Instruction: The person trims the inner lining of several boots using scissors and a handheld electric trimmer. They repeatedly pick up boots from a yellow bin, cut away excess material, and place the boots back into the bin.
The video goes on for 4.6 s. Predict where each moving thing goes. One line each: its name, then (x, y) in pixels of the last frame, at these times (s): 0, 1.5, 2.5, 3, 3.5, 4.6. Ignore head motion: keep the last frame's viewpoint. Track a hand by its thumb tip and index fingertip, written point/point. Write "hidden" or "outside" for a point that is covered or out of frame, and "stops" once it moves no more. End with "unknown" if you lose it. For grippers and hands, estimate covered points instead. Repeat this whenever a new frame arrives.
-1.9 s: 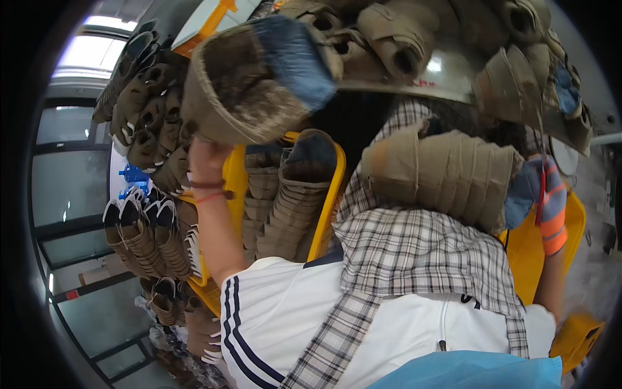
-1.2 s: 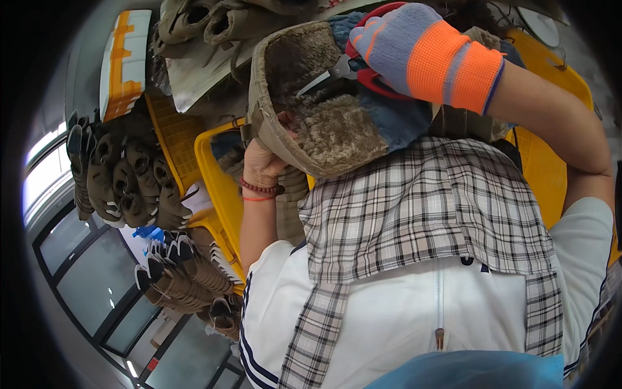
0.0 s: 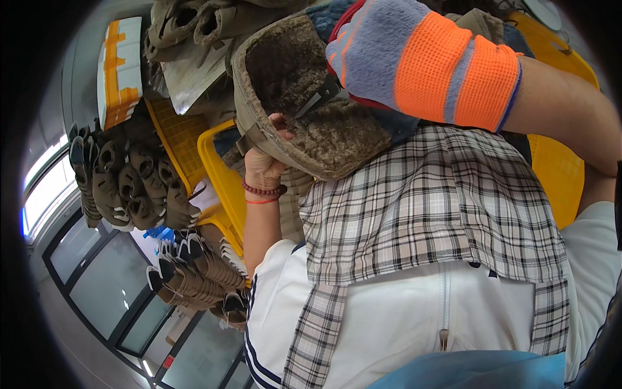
red-handled scissors: (335, 86) hidden (509, 49) (549, 58) (545, 36) (347, 22)
stack of nested khaki boot uppers: (481, 27) (481, 27) (418, 73) (415, 72) (414, 74) (425, 87)
khaki fur-lined boot upper: (311, 97) outside (515, 68) (512, 70) (519, 74) hidden
khaki fur-lined boot upper: (175, 25) (175, 25) (175, 25) (168, 13) (119, 43) (313, 33)
left hand: (280, 132)/(278, 115) (384, 21)/outside (201, 47)/(200, 42) (155, 27)/(156, 22) (94, 126)/(97, 103) (253, 90)/(260, 74)
right hand: (379, 76)/(378, 64) (476, 26)/outside (499, 70)/(495, 57) (546, 67)/(526, 63) (532, 46)/(531, 26) (383, 22)/outside

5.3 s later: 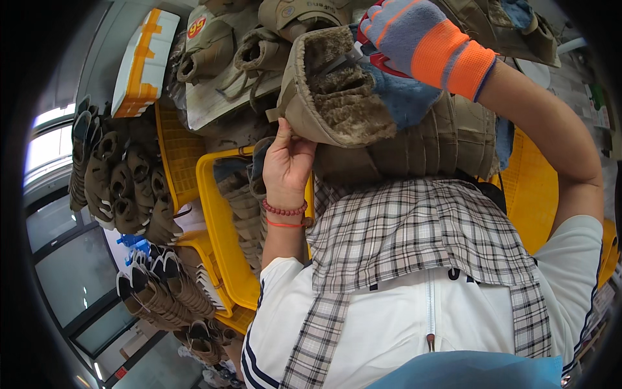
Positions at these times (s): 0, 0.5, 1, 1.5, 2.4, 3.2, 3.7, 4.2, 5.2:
red-handled scissors: (358, 53) (414, 14) (596, 125) (527, 113) (484, 61) (471, 90) (452, 75) (451, 71) (447, 60)
stack of nested khaki boot uppers: (413, 148) (413, 148) (413, 148) (429, 133) (406, 119) (403, 127) (435, 132) (432, 128) (419, 119)
khaki fur-lined boot upper: (345, 88) (358, 82) (557, 107) (513, 134) (494, 104) (490, 109) (510, 104) (498, 110) (480, 92)
black cable: hidden hidden hidden hidden (507, 178) (507, 178) (490, 179) (479, 180) (502, 168)
left hand: (278, 120)/(288, 107) (280, 119)/(286, 104) (331, 89)/(337, 75) (314, 154)/(328, 148) (282, 117)/(317, 115) (291, 101)/(296, 118) (465, 71)/(474, 78) (457, 56)/(468, 65) (448, 48)/(457, 57)
right hand: (384, 44)/(387, 34) (421, 47)/(427, 21) (570, 114)/(578, 110) (508, 138)/(513, 116) (480, 93)/(468, 77) (465, 101)/(460, 98) (458, 106)/(465, 92) (470, 176)/(479, 172) (494, 206)/(496, 198)

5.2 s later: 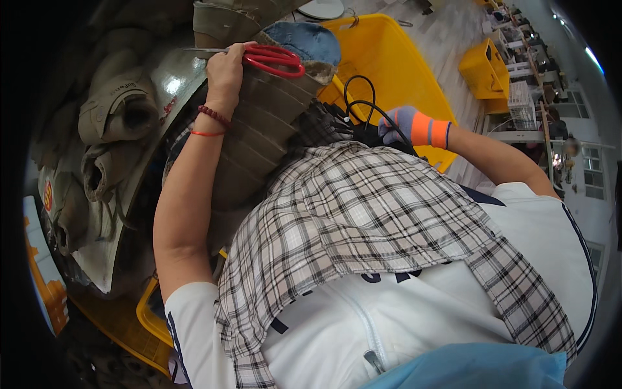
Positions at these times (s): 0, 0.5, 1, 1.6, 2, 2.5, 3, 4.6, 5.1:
red-handled scissors: (248, 55) (247, 59) (249, 68) (236, 68) (234, 70) (251, 29) (294, 11) (299, 14) (276, 14)
stack of nested khaki boot uppers: (258, 131) (257, 134) (264, 127) (280, 122) (255, 146) (257, 139) (259, 136) (252, 139) (252, 140)
khaki fur-lined boot upper: (296, 58) (293, 61) (300, 63) (311, 62) hidden hidden hidden hidden hidden
khaki boot upper with blue toe lining: (224, 29) (224, 29) (224, 29) (224, 29) (224, 29) (224, 29) (224, 29) (170, 41) (113, 66)
black cable: (367, 105) (364, 106) (348, 114) (361, 119) stops
left hand: (240, 44)/(255, 45) (243, 46)/(256, 47) (246, 57)/(262, 52) (226, 48)/(251, 43) (222, 53)/(246, 45) (201, 96)/(208, 81) (109, 251)/(105, 242) (141, 54)/(143, 51) (79, 112)/(76, 107)
right hand: (386, 142)/(382, 134) (379, 139)/(379, 132) (364, 128)/(360, 123) (334, 52)/(330, 47) (266, 80)/(260, 54) (265, 46)/(274, 32) (288, 18)/(298, 18) (293, 25)/(302, 20) (279, 22)/(285, 12)

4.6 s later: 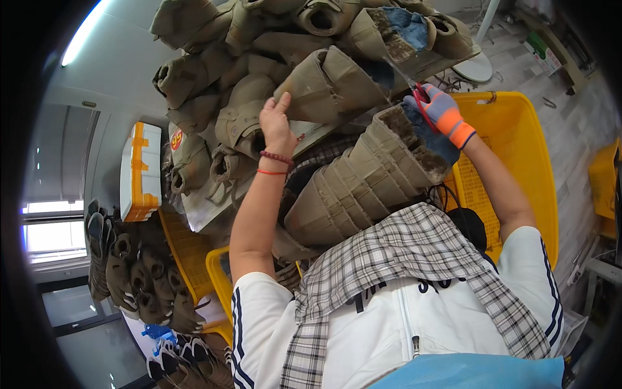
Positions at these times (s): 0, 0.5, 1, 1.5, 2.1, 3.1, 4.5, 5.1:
red-handled scissors: (415, 88) (396, 85) (412, 79) (439, 96) (436, 102) (307, 160) (299, 195) (307, 136)
stack of nested khaki boot uppers: (360, 183) (359, 183) (357, 186) (360, 187) (357, 192) (364, 207) stops
khaki fur-lined boot upper: (231, 163) (231, 163) (231, 163) (231, 163) (187, 172) (296, 195) (293, 201) (304, 146)
khaki boot upper with blue toe lining: (311, 89) (265, 96) (285, 90) (282, 119) stops
left hand: (287, 92)/(289, 90) (235, 116)/(233, 112) (266, 141)/(264, 127) (242, 168)/(231, 166) (158, 215)/(164, 202) (246, 220)/(255, 209) (247, 220)/(255, 213) (254, 152)/(278, 134)
right hand: (408, 99)/(418, 94) (397, 94)/(404, 83) (404, 90)/(416, 81) (426, 100)/(433, 92) (427, 110)/(435, 96) (326, 162)/(321, 139) (316, 181)/(315, 169) (315, 167)/(319, 138)

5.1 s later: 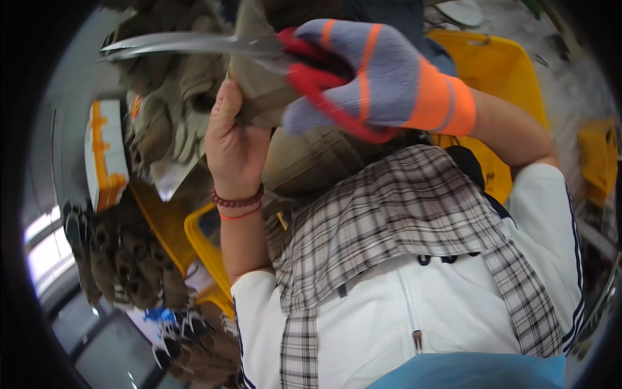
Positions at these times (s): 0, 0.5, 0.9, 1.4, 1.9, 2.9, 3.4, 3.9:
red-handled scissors: (280, 53) (469, 52) (419, 54) (439, 69) (467, 55) (256, 99) (258, 104) (240, 79)
stack of nested khaki boot uppers: (326, 160) (364, 128) (346, 139) (346, 127) (346, 125) (338, 146) stops
khaki fur-lined boot upper: (277, 68) (462, 64) (424, 77) (426, 76) (432, 75) hidden hidden hidden
khaki fur-lined boot upper: (150, 133) (150, 133) (150, 133) (150, 133) (132, 140) (235, 119) (240, 119) (244, 116)
left hand: (210, 93)/(240, 64) (369, 95)/(389, 73) (377, 114)/(395, 96) (178, 86)/(174, 75) (117, 161)/(118, 158) (197, 178)/(206, 158) (203, 173)/(213, 155) (202, 172)/(214, 152)
right hand: (294, 94)/(298, 56) (455, 68)/(461, 49) (416, 98)/(403, 71) (433, 81)/(428, 70) (460, 65)/(451, 62) (279, 89)/(279, 68) (277, 84)/(280, 73) (259, 62)/(256, 49)

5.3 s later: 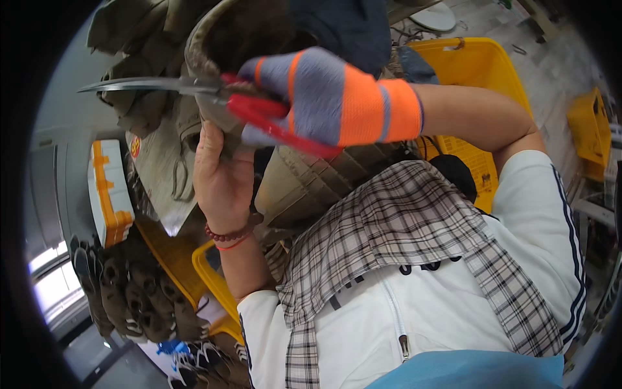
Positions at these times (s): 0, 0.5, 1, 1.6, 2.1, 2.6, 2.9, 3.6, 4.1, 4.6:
red-handled scissors: (222, 92) (428, 62) (435, 64) (433, 70) (417, 81) (430, 89) (323, 119) (146, 109) (147, 110) (305, 7)
stack of nested khaki boot uppers: (326, 170) (338, 149) (339, 150) (339, 153) (342, 157) (334, 165) (248, 207) (150, 168) (141, 183) (142, 162)
khaki fur-lined boot upper: (267, 53) (421, 89) (419, 96) (420, 95) (410, 103) (423, 111) (301, 121) (161, 104) stops
left hand: (205, 129)/(220, 101) (202, 217)/(200, 213) (204, 153)/(188, 147) (240, 233)/(254, 225) (269, 218)/(272, 204) (273, 239)/(274, 211) (235, 307)/(213, 282) (162, 233)/(162, 227) (203, 171)/(202, 173) (267, 130)/(249, 130)
right hand: (255, 135)/(246, 97) (420, 86)/(409, 66) (430, 87)/(418, 74) (427, 88)/(423, 74) (422, 117)/(409, 103) (425, 127)/(403, 99) (325, 192)/(273, 139) (162, 122)/(149, 125) (145, 125)/(153, 114) (295, 23)/(305, 15)

